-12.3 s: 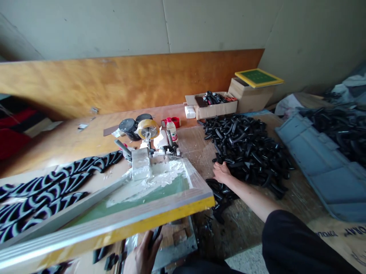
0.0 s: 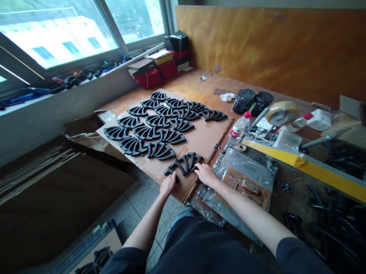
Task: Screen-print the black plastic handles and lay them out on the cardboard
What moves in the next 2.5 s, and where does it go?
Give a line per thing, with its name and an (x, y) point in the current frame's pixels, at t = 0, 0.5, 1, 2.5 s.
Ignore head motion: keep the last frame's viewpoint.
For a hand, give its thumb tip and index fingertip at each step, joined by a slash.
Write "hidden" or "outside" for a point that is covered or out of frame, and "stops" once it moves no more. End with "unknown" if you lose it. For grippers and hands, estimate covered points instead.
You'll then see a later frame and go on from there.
black plastic handle: (198, 160) (197, 155) (196, 156) (217, 126)
black plastic handle: (192, 160) (191, 158) (190, 159) (212, 125)
black plastic handle: (185, 162) (183, 160) (183, 160) (207, 122)
black plastic handle: (179, 167) (176, 163) (175, 164) (202, 121)
black plastic handle: (171, 173) (169, 171) (168, 168) (197, 122)
left hand: (175, 171)/(177, 181) (190, 174)/(187, 165) (193, 169)/(188, 165) (214, 131)/(211, 123)
right hand: (195, 171)/(195, 167) (194, 161)/(195, 161) (193, 164)/(193, 163) (208, 167)/(204, 163)

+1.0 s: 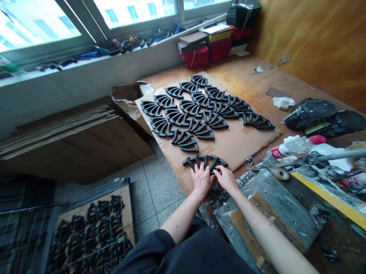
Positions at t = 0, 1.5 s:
black plastic handle: (221, 162) (259, 136)
black plastic handle: (214, 162) (252, 133)
black plastic handle: (205, 161) (247, 127)
black plastic handle: (197, 161) (242, 124)
black plastic handle: (189, 163) (235, 123)
left hand: (213, 175)/(210, 168) (252, 141)/(252, 130)
right hand: (215, 170)/(215, 168) (237, 185)/(232, 178)

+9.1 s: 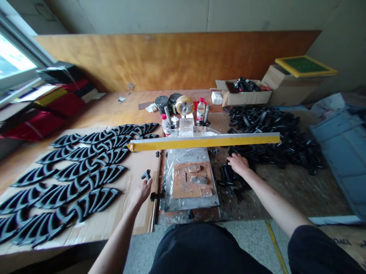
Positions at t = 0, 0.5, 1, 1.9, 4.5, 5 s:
aluminium screen-printing frame with yellow edge: (197, 139) (197, 139) (200, 178) stops
ink-covered squeegee block: (186, 128) (186, 128) (186, 128) (190, 183) (188, 151) (185, 178)
black plastic handle: (232, 158) (190, 176) hidden hidden (128, 185) (128, 185)
right hand: (232, 161)/(229, 160) (200, 177)/(190, 174) (220, 153)/(219, 150) (195, 182)/(192, 184) (220, 154)/(220, 151) (194, 175)/(192, 178)

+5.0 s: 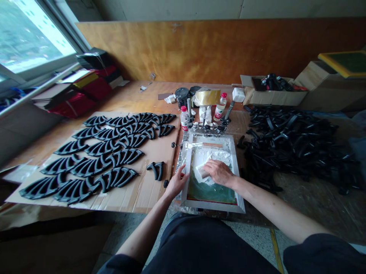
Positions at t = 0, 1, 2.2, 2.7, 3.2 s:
aluminium screen-printing frame with yellow edge: (211, 172) (228, 147) (236, 136) (231, 135) (229, 155)
ink-covered squeegee block: (203, 171) (205, 123) stops
black plastic handle: hidden (208, 171) hidden (144, 174) (144, 174)
black plastic handle: hidden hidden (242, 164) (204, 169) hidden
left hand: (188, 174)/(185, 166) (175, 135)/(185, 138) unknown
right hand: (209, 171)/(206, 172) (240, 138)/(238, 140) (239, 166)/(238, 163) (213, 172)/(204, 168) (200, 190)/(196, 179)

